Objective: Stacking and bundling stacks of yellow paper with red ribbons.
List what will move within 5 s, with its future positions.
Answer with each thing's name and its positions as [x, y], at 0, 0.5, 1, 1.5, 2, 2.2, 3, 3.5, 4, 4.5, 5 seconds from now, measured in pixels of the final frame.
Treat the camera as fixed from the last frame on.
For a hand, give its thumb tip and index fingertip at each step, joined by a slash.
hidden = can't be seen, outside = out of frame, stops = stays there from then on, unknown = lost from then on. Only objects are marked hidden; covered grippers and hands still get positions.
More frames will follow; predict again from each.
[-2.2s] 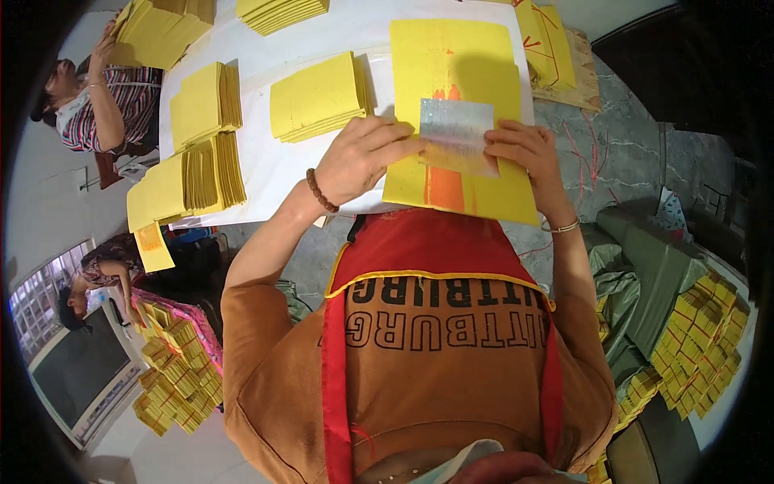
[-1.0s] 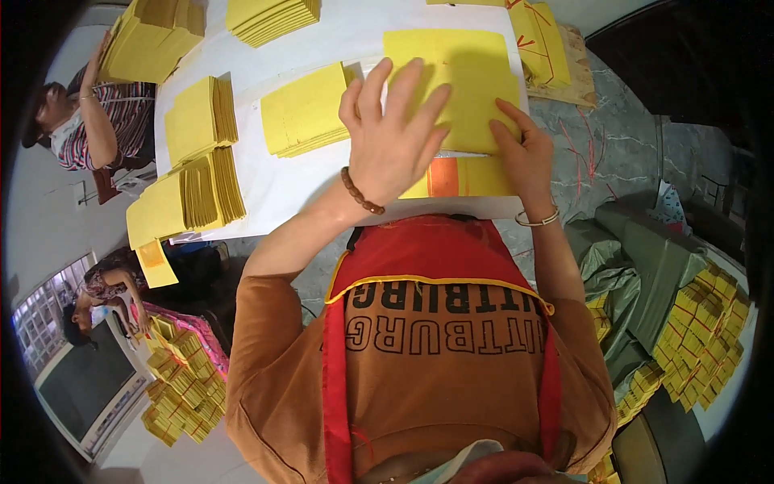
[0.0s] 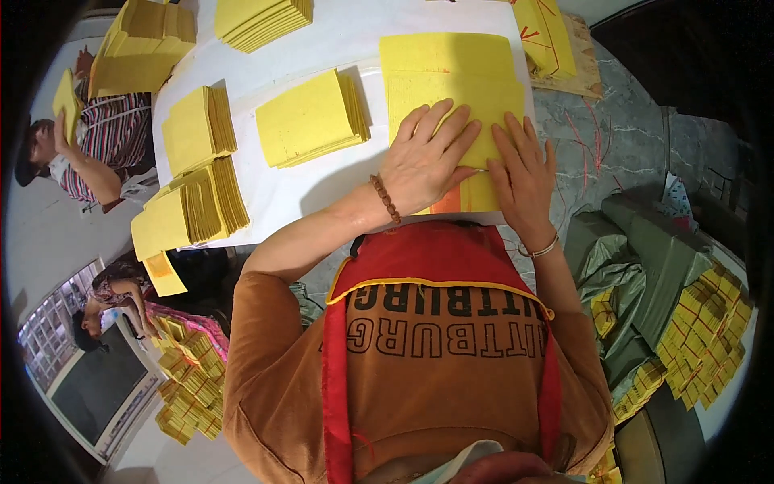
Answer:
yellow paper sheet with silver foil: [456, 121] [455, 121] [458, 120] [385, 112] [313, 113] [314, 120] [306, 114] stops
left hand: [466, 173]/[478, 126] [471, 180]/[487, 130] [460, 176]/[478, 133] [384, 129]/[397, 93] [321, 140]/[324, 110] [337, 148]/[327, 115] [427, 209]/[440, 171] [430, 202]/[444, 188] [425, 201]/[443, 175] [422, 202]/[433, 168] [399, 172]/[411, 155]
right hand: [493, 160]/[497, 129] [485, 168]/[496, 129] [476, 196]/[471, 160] [544, 166]/[537, 145] [514, 166]/[510, 153] [509, 170]/[503, 156] [498, 166]/[497, 158] [504, 172]/[490, 155] [513, 176]/[488, 155] [515, 171]/[488, 153] [512, 170]/[487, 154]

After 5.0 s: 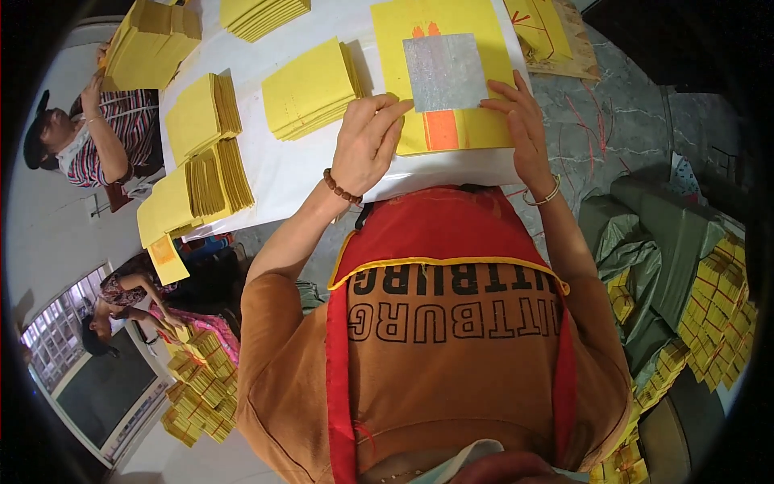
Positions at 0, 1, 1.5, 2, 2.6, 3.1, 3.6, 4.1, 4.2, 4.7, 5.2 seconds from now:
yellow paper sheet with silver foil: [443, 74] [443, 71] [444, 69] [443, 67] [449, 76] [447, 72] [448, 74] [445, 71] [447, 73] [451, 72] [309, 88]
left hand: [398, 124]/[408, 105] [421, 131]/[421, 126] [418, 120]/[417, 119] [394, 111]/[417, 84] [402, 109]/[398, 107] [402, 84]/[376, 46] [424, 90]/[422, 44] [457, 145]/[466, 90] [456, 144]/[464, 92] [456, 95]/[471, 64] [311, 102]/[319, 74]
right hand: [509, 112]/[483, 103] [530, 104]/[487, 107] [530, 107]/[491, 106] [494, 118]/[492, 102] [497, 122]/[497, 104] [498, 90]/[499, 65] [494, 87]/[496, 66] [465, 142]/[467, 101] [465, 150]/[471, 108] [548, 89]/[533, 65] [548, 88]/[534, 73]

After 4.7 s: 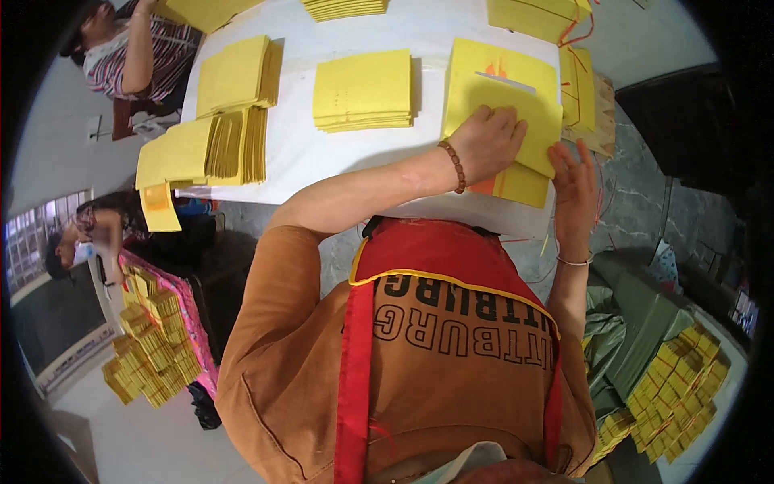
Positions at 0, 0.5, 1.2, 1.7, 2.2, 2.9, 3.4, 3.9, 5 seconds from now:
yellow paper sheet with silver foil: [505, 125] [365, 88] [365, 92] [362, 82] stops
yellow paper sheet with silver foil: hidden [500, 117] [500, 117] [500, 117] [500, 118] [501, 118] [500, 111] [496, 139] [497, 114]
left hand: [499, 145]/[522, 122] [359, 102]/[378, 77] [365, 126]/[378, 86] [452, 193]/[475, 162] [462, 169]/[462, 166] [461, 159]/[457, 162] [442, 138]/[475, 121] [430, 159]/[455, 147] [448, 114]/[441, 92]
right hand: [580, 166]/[573, 141] [579, 165]/[571, 147] [546, 169]/[547, 156] [527, 171]/[532, 153] [545, 164]/[532, 156] [567, 172]/[536, 156] [529, 174]/[531, 156] [523, 188]/[523, 172] [531, 136]/[540, 118]

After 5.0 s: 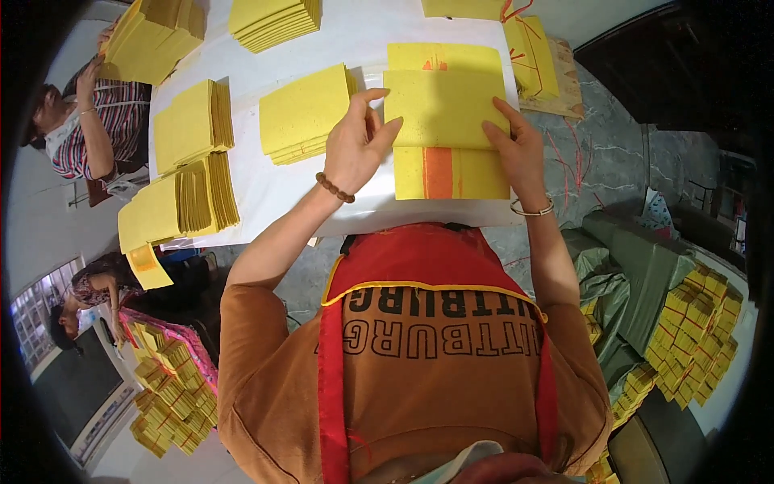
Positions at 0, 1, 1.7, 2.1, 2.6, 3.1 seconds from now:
yellow paper sheet with silver foil: [446, 110] [453, 117] [453, 112] [299, 93] [327, 111] [330, 115]
stack of folded yellow papers: [307, 115] [307, 115] [307, 115] [307, 115] [325, 118] [327, 121]
left hand: [394, 124]/[384, 103] [448, 157]/[459, 116] [457, 143]/[470, 114] [297, 115]/[302, 81] [316, 132]/[295, 103] [298, 120]/[301, 117]
right hand: [486, 125]/[493, 103] [458, 172]/[473, 127] [511, 143]/[501, 123] [372, 184]/[369, 143] [352, 113]/[370, 96] [356, 118]/[374, 99]

